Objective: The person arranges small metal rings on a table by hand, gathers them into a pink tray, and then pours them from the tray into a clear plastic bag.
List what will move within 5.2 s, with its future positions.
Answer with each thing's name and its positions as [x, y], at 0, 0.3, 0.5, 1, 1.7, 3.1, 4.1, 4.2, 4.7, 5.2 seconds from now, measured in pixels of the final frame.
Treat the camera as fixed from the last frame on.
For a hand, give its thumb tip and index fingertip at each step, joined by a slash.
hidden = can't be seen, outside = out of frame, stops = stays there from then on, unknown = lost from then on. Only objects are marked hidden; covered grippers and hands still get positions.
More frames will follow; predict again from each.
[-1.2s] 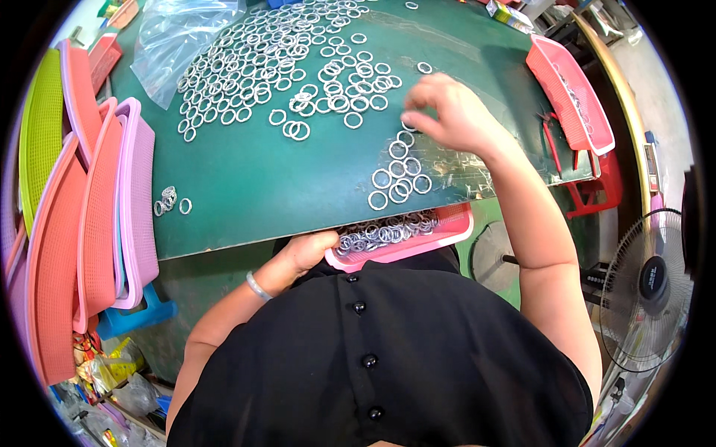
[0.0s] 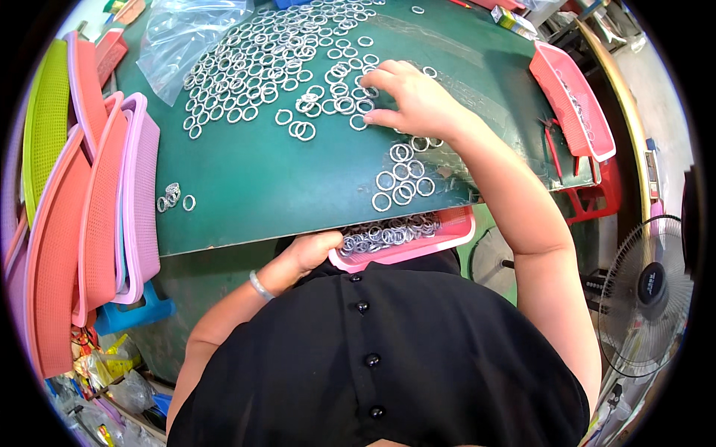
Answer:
pink plastic tray: [403, 239] [402, 238] [403, 239] [403, 240] [404, 239] [471, 257] [549, 164] [542, 135] [580, 82] hidden
clear plastic bag: [185, 40] [185, 40] [185, 40] [185, 40] [185, 40] [185, 40] [204, 21] [204, 24] outside [577, 57]
bunch of small metal rings: [404, 179] [404, 179] [404, 179] [404, 179] [400, 178] [456, 260] [534, 170] [528, 146] [575, 81] hidden
left hand: [340, 242]/[357, 228] [340, 243]/[356, 232] [340, 243]/[357, 232] [340, 242]/[358, 228] [343, 243]/[365, 217] [410, 262]/[413, 260] outside/[189, 1] outside/[185, 11] unknown
right hand: [373, 112]/[372, 90] [378, 106]/[373, 96] [381, 105]/[377, 96] [389, 114]/[388, 107] [403, 183]/[393, 154] [524, 260]/[506, 245] [608, 232]/[589, 203] [610, 207]/[589, 177] [646, 161]/[634, 135] unknown

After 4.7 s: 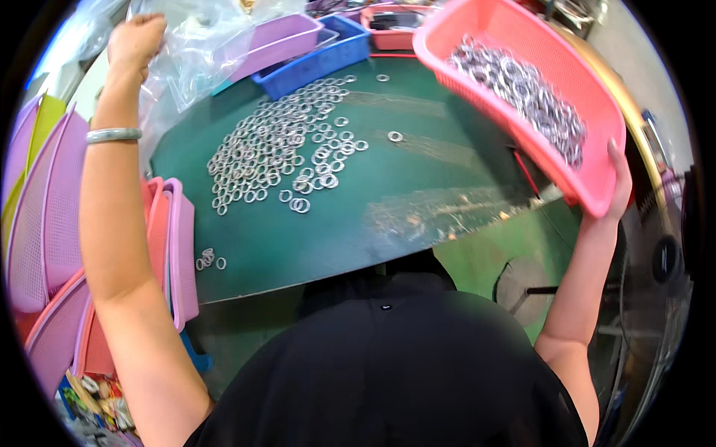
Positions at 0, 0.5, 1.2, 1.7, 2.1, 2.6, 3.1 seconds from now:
pink plastic tray: [526, 95] [627, 64] [558, 54] [536, 36] [585, 61] [597, 89] [573, 260]
clear plastic bag: [196, 61] [519, 70] [503, 109] [490, 109] [502, 101] [477, 84] [491, 104]
bunch of small metal rings: [524, 95] [626, 62] [539, 79] [480, 117] [488, 116] [477, 100] [479, 121]
left hand: [163, 23]/[164, 21] [502, 31]/[504, 29] [496, 76]/[485, 52] [494, 61]/[478, 35] [482, 141]/[448, 77] [476, 133]/[450, 80] [515, 228]/[519, 213]

